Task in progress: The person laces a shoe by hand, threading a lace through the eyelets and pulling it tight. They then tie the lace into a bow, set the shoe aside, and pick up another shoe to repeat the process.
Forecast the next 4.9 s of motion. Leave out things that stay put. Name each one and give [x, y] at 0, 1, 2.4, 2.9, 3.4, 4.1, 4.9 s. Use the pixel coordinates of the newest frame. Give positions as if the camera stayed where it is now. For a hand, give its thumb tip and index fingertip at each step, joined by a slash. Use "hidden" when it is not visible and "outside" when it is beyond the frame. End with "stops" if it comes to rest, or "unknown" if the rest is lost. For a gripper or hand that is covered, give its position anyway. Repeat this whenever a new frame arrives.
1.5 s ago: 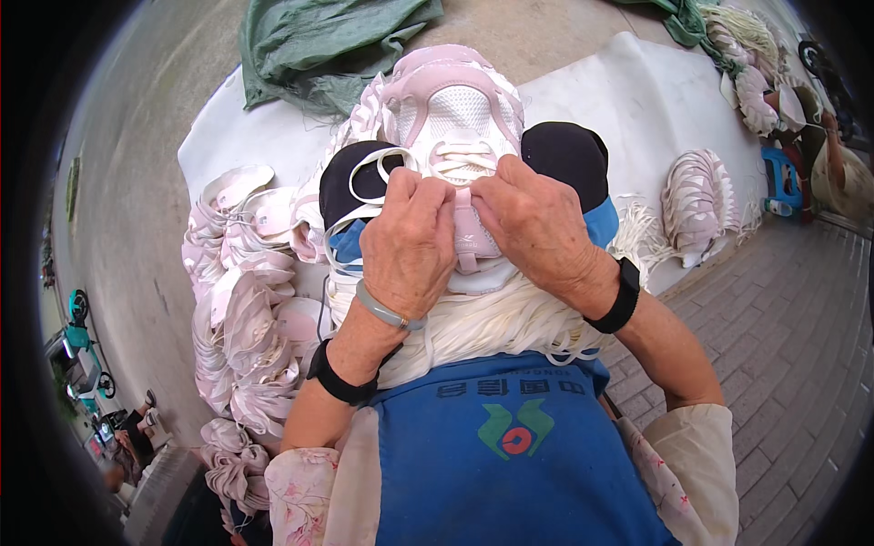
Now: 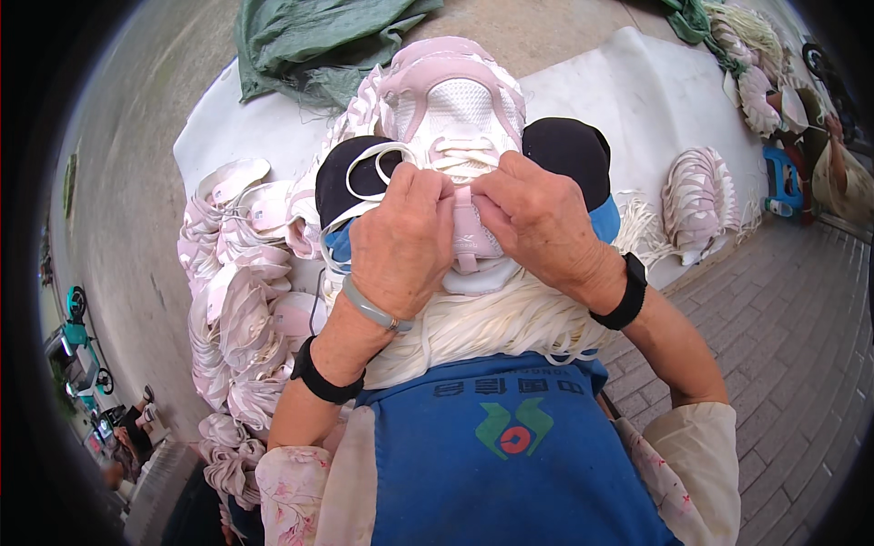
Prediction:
white shoelace: [460, 161] [458, 181] [465, 173] [461, 174] [460, 174] [462, 172] [454, 171]
left hand: [447, 199]/[440, 194] [136, 309]/[130, 298] [441, 195]/[438, 181] [417, 182]/[408, 182] [428, 189]/[423, 177] [426, 180]/[432, 183] [429, 202]/[426, 196]
right hand: [484, 200]/[492, 198] [688, 149]/[687, 149] [489, 208]/[509, 192] [498, 208]/[512, 202] [499, 204]/[513, 196] [504, 208]/[511, 200] [477, 208]/[488, 192]

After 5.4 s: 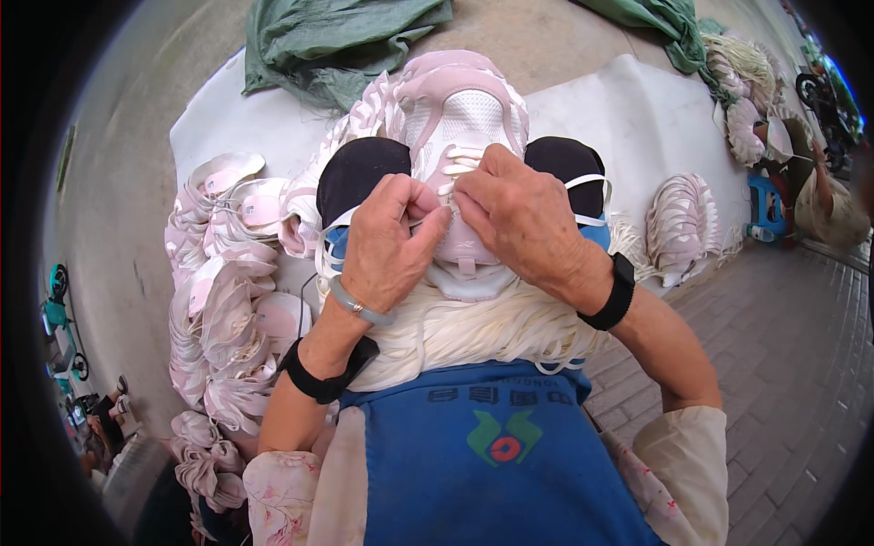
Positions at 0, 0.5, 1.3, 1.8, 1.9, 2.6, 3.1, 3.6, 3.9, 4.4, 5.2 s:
white shoelace: [455, 175] [449, 188] [448, 192] [447, 189] [448, 190] [460, 183] [457, 179] [465, 186] [469, 179] [476, 182] [476, 185]
left hand: [440, 215]/[428, 207] [449, 217]/[429, 204] [444, 220]/[423, 202] [441, 224]/[422, 204] [445, 223]/[425, 203] [446, 218]/[430, 202] [443, 218]/[431, 198] [448, 216]/[455, 193] [450, 200]/[455, 186] [455, 197]/[453, 193] [459, 200]/[436, 213]
right hand: [463, 205]/[475, 195] [464, 196]/[470, 194] [464, 194]/[469, 193] [460, 195]/[473, 205] [463, 193]/[480, 202] [481, 230]/[487, 230] [462, 214]/[463, 201] [493, 236]/[495, 218] [484, 220]/[486, 205] [500, 188]/[505, 182] [616, 221]/[622, 214]

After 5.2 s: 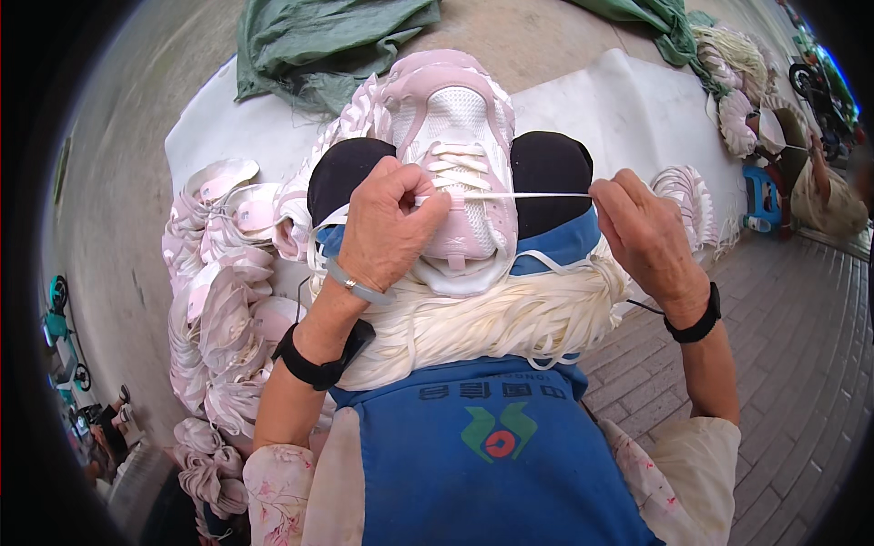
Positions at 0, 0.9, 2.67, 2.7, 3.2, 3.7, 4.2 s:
left hand: [445, 196]/[423, 210] [393, 225]/[394, 211] [397, 203]/[407, 194] [397, 203]/[406, 193] [413, 202]/[406, 195] [403, 215]/[408, 184] [418, 226]/[434, 203]
right hand: [605, 212]/[609, 204] [456, 238]/[454, 206] [513, 207]/[513, 202] [513, 207]/[513, 202] [497, 213]/[505, 202] [500, 219]/[512, 195] [512, 229]/[509, 208]

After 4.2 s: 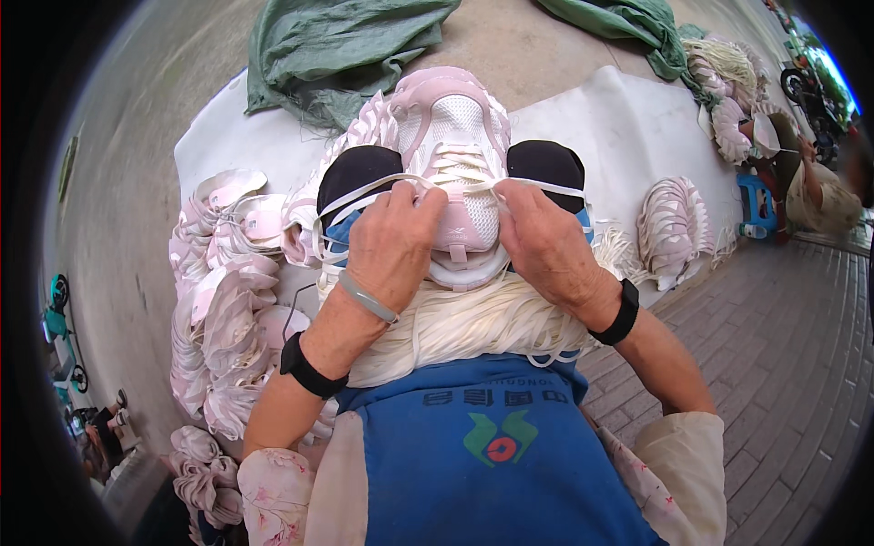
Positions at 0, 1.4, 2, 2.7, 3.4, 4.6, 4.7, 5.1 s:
white shoelace: [459, 172] [456, 171] [449, 182] [447, 177] [459, 188] stops
left hand: [421, 224]/[437, 202] [462, 318]/[463, 271] [365, 249]/[407, 265] [214, 235]/[259, 242] [358, 249]/[358, 237] [398, 216]/[388, 220] [402, 222]/[392, 226] [392, 198]/[388, 197]
right hand: [509, 226]/[505, 206] [483, 345]/[482, 345] [504, 250]/[497, 237] [614, 214]/[598, 216] [558, 251]/[550, 245] [483, 246]/[475, 233] [482, 251]/[478, 242] [532, 231]/[535, 223]

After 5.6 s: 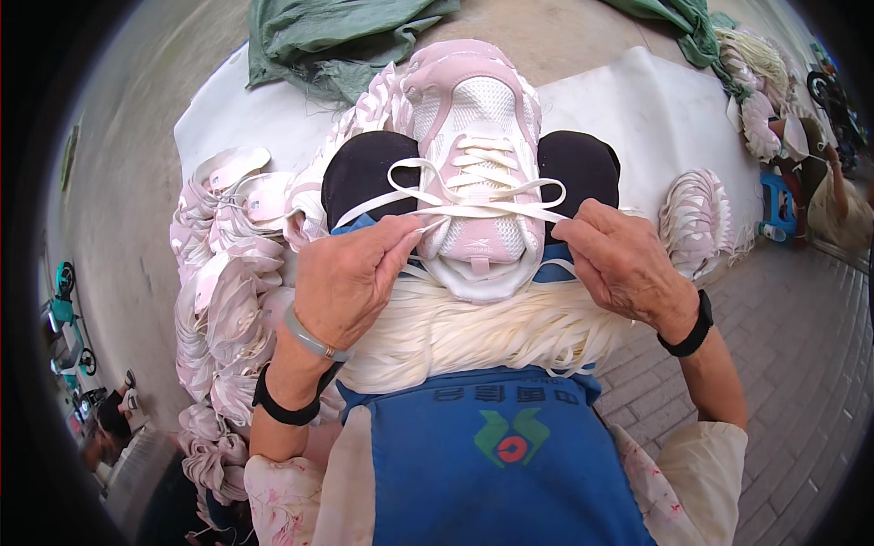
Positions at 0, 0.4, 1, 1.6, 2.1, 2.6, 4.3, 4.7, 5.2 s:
left hand: [406, 237]/[409, 224] [395, 235]/[399, 222] [409, 222]/[407, 219] [417, 227]/[415, 225] [421, 237]/[417, 223] [458, 224]/[447, 202] [437, 243]/[428, 235] [446, 243]/[426, 231] [470, 229]/[454, 211]
right hand: [576, 254]/[573, 241] [560, 231]/[552, 213] [548, 233]/[547, 218] [549, 241]/[548, 231] [550, 242]/[544, 236] [546, 219]/[551, 218] [524, 248]/[526, 223] [518, 244]/[519, 230] [537, 130]/[536, 129]

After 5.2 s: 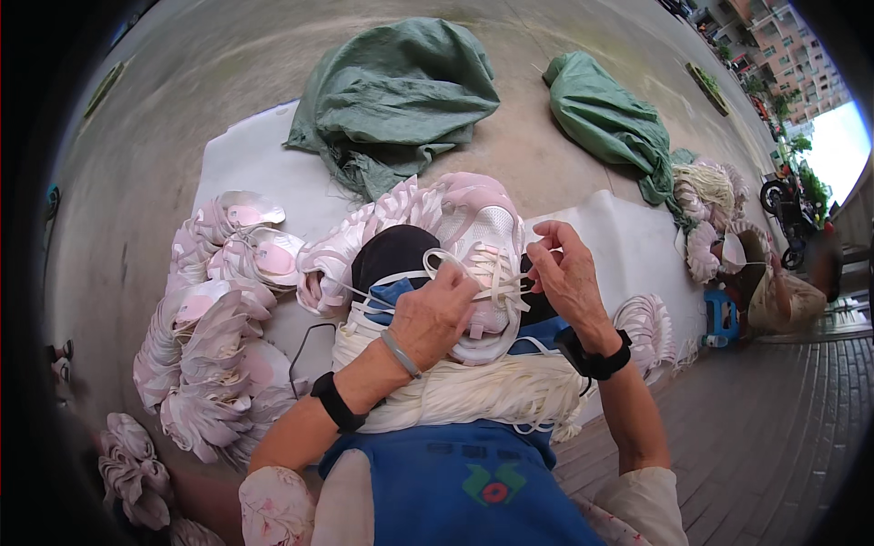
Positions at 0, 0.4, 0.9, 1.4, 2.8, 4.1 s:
pink and white shoe upper: [489, 273] [488, 273] [485, 271] [478, 267] [296, 245] [297, 263]
left hand: [473, 306]/[467, 290] [469, 280]/[464, 274] [443, 284]/[430, 289] [491, 375]/[490, 344] [347, 250]/[348, 245] [447, 317]/[472, 268]
right hand: [530, 244]/[528, 245] [520, 290]/[520, 284] [529, 266]/[540, 251] [523, 237]/[532, 229] [504, 300]/[518, 276] [500, 305]/[510, 277]

